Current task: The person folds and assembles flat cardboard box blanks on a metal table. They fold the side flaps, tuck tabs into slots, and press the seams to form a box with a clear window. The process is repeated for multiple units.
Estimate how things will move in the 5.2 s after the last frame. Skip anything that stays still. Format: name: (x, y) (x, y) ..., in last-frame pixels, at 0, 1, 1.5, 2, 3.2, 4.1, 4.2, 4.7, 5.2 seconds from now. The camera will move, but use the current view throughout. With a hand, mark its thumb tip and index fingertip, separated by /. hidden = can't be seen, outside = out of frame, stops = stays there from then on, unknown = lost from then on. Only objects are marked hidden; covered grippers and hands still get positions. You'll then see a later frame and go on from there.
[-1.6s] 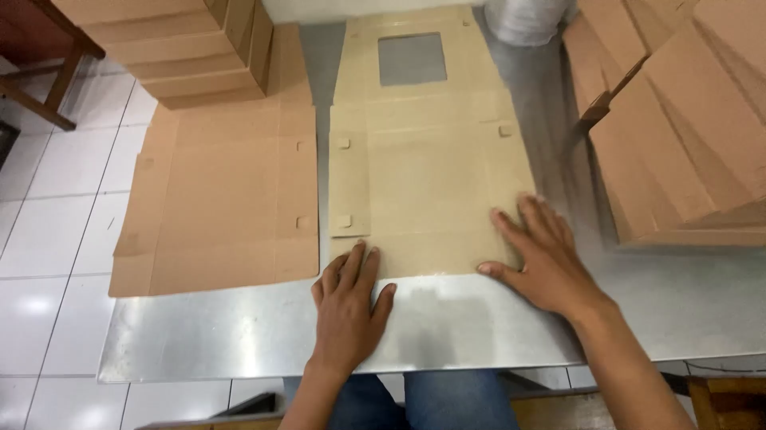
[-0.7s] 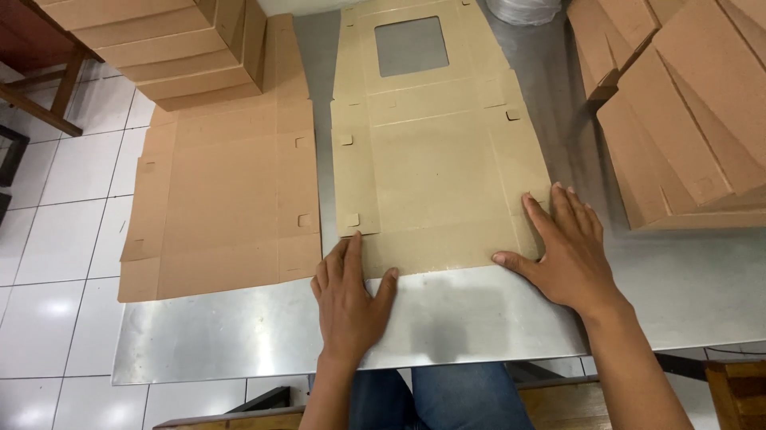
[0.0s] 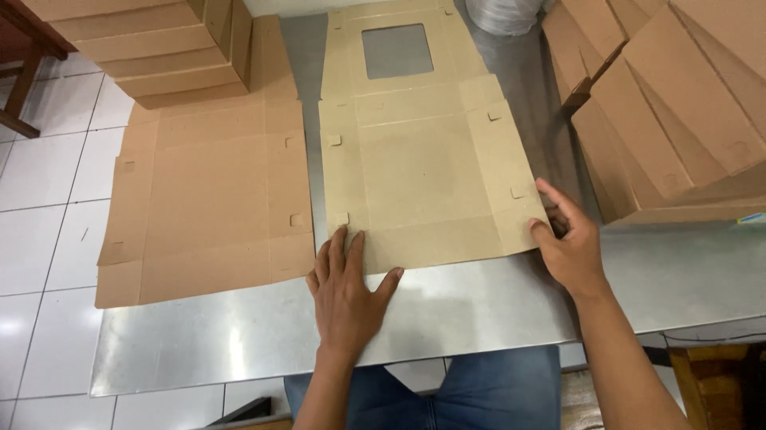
cardboard box blank with clear window: (419, 137) (427, 128) (418, 114) (416, 114) (414, 117) (422, 117) (422, 119) (418, 122) (415, 120)
left hand: (398, 271)/(362, 237) (388, 255)/(393, 243) (375, 210)/(374, 209) (377, 207)/(371, 189) (368, 201)/(373, 191) (506, 245)/(504, 204) (503, 245)/(499, 206) (438, 253)/(437, 218) (375, 261)/(371, 232)
right hand: (534, 222)/(537, 182) (555, 211)/(542, 200) (502, 188)/(505, 182) (492, 184)/(497, 169) (456, 242)/(445, 225) (523, 226)/(505, 200) (522, 226)/(505, 202) stops

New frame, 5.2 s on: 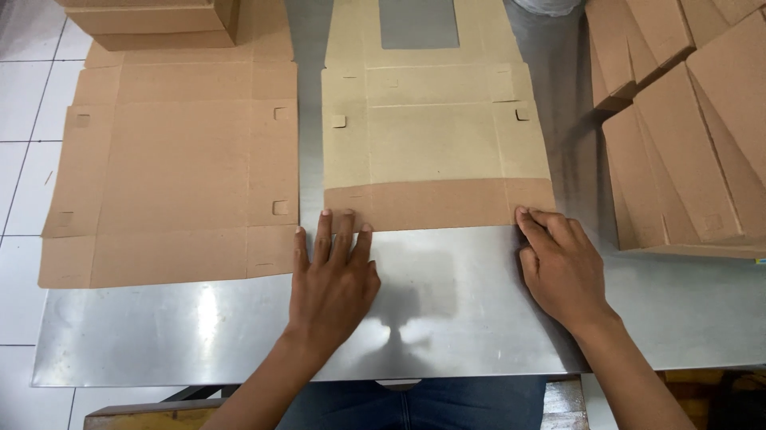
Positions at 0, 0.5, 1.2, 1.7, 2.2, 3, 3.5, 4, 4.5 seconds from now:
cardboard box blank with clear window: (431, 107) (427, 108) (432, 108) (434, 106) (436, 106) (426, 106) (423, 106) (422, 116) (425, 151)
left hand: (367, 266)/(365, 232) (345, 255)/(355, 218) (367, 253)/(354, 219) (468, 268)/(438, 222) (512, 268)/(492, 221) (401, 238)/(376, 206) (403, 235)/(373, 207) (387, 239)/(392, 206) (352, 276)/(368, 256)
right hand: (534, 244)/(518, 219) (390, 260)/(378, 237) (475, 258)/(464, 226) (540, 244)/(518, 222) (541, 245)/(519, 222) (538, 224)/(544, 197) (544, 164)/(558, 154) (479, 259)/(480, 210) (510, 272)/(490, 250)

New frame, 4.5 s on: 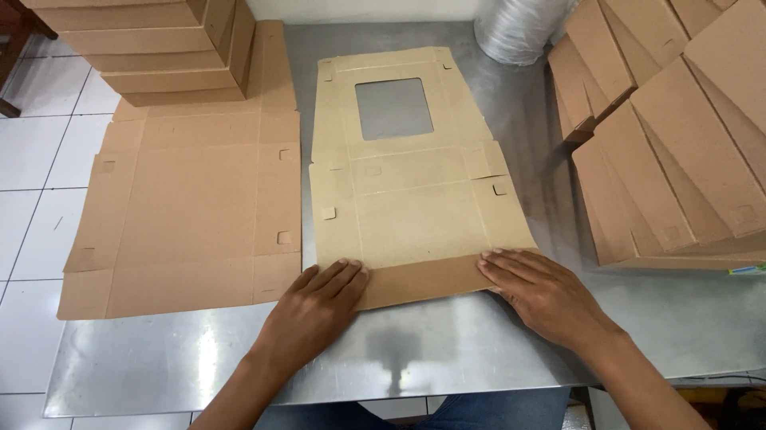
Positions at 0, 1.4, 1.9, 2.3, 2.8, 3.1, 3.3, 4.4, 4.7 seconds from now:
left hand: (351, 294)/(365, 274) (336, 243)/(302, 274) (351, 214)/(307, 190) (380, 224)/(351, 181) (384, 224)/(349, 185) (385, 223)/(350, 186) (385, 224)/(351, 190) (365, 215)/(359, 192) (367, 214)/(361, 193)
right hand: (498, 286)/(478, 266) (501, 223)/(502, 216) (493, 208)/(505, 201) (487, 213)/(536, 166) (370, 137)/(372, 102) (351, 133)/(365, 138) (359, 147)/(366, 127) (368, 269)/(368, 248) (422, 255)/(418, 240)

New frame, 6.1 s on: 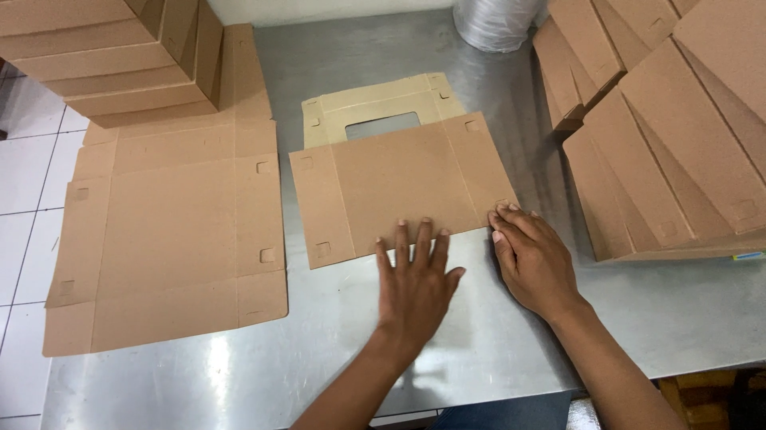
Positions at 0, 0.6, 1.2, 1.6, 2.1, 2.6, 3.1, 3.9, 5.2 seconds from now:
cardboard box blank with clear window: (397, 167) (394, 168) (396, 167) (396, 167) (403, 167) (401, 211) (428, 218) (423, 209) (391, 159)
left hand: (465, 271)/(445, 235) (373, 287)/(361, 251) (352, 284)/(338, 243) (356, 283)/(344, 247) (363, 285)/(358, 254) (496, 368)/(482, 315) (430, 292)/(421, 246) (470, 261)/(467, 230) (449, 197)/(439, 173)
right hand: (492, 233)/(488, 217) (492, 239)/(486, 219) (382, 280)/(365, 258) (387, 278)/(372, 253) (494, 242)/(483, 223) (492, 185)/(491, 172) (477, 147)/(475, 130) (345, 177)/(333, 160) (464, 233)/(465, 214)

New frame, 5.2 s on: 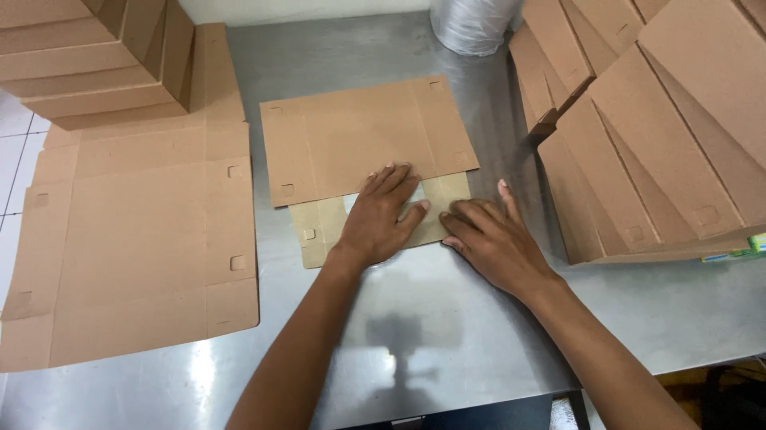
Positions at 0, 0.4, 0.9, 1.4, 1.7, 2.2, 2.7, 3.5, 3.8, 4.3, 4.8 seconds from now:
left hand: (429, 204)/(420, 179) (378, 234)/(386, 225) (335, 224)/(324, 216) (327, 215)/(327, 199) (325, 215)/(327, 200) (327, 215)/(329, 199) (371, 236)/(380, 216) (394, 259)/(386, 228) (345, 265)/(340, 236) (320, 265)/(319, 225) (322, 261)/(317, 226)
right hand: (445, 240)/(445, 220) (443, 211)/(444, 219) (441, 197)/(457, 197) (375, 242)/(362, 233) (334, 259)/(326, 251) (415, 242)/(402, 230) (470, 232)/(446, 205) (470, 234)/(456, 205) (468, 234)/(452, 206) (344, 267)/(335, 253) (423, 243)/(411, 228)

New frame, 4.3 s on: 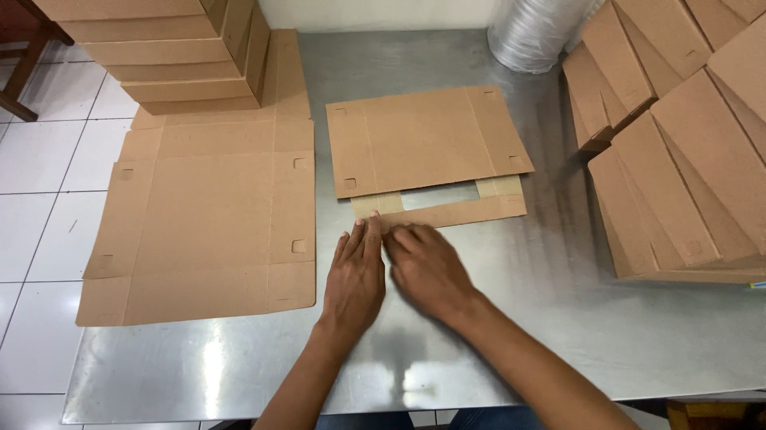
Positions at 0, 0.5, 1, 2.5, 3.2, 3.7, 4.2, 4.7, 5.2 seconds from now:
cardboard box blank with clear window: (429, 159) (429, 159) (420, 168) (425, 192) (428, 235) (434, 246) (436, 246) (433, 210) (434, 187)
left hand: (374, 255)/(376, 217) (376, 251)/(374, 218) (390, 254)/(384, 232) (385, 204)/(388, 169) (411, 411)/(413, 364) (413, 413)/(413, 384) (403, 398)/(400, 373) (388, 272)/(379, 236) (375, 143)/(364, 123)
right hand: (394, 259)/(386, 246) (472, 242)/(460, 227) (450, 240)/(448, 223) (452, 348)/(457, 299) (465, 429)/(471, 363) (487, 413)/(482, 378) (535, 403)/(529, 358) (571, 259)/(564, 259) (517, 146)/(512, 166)

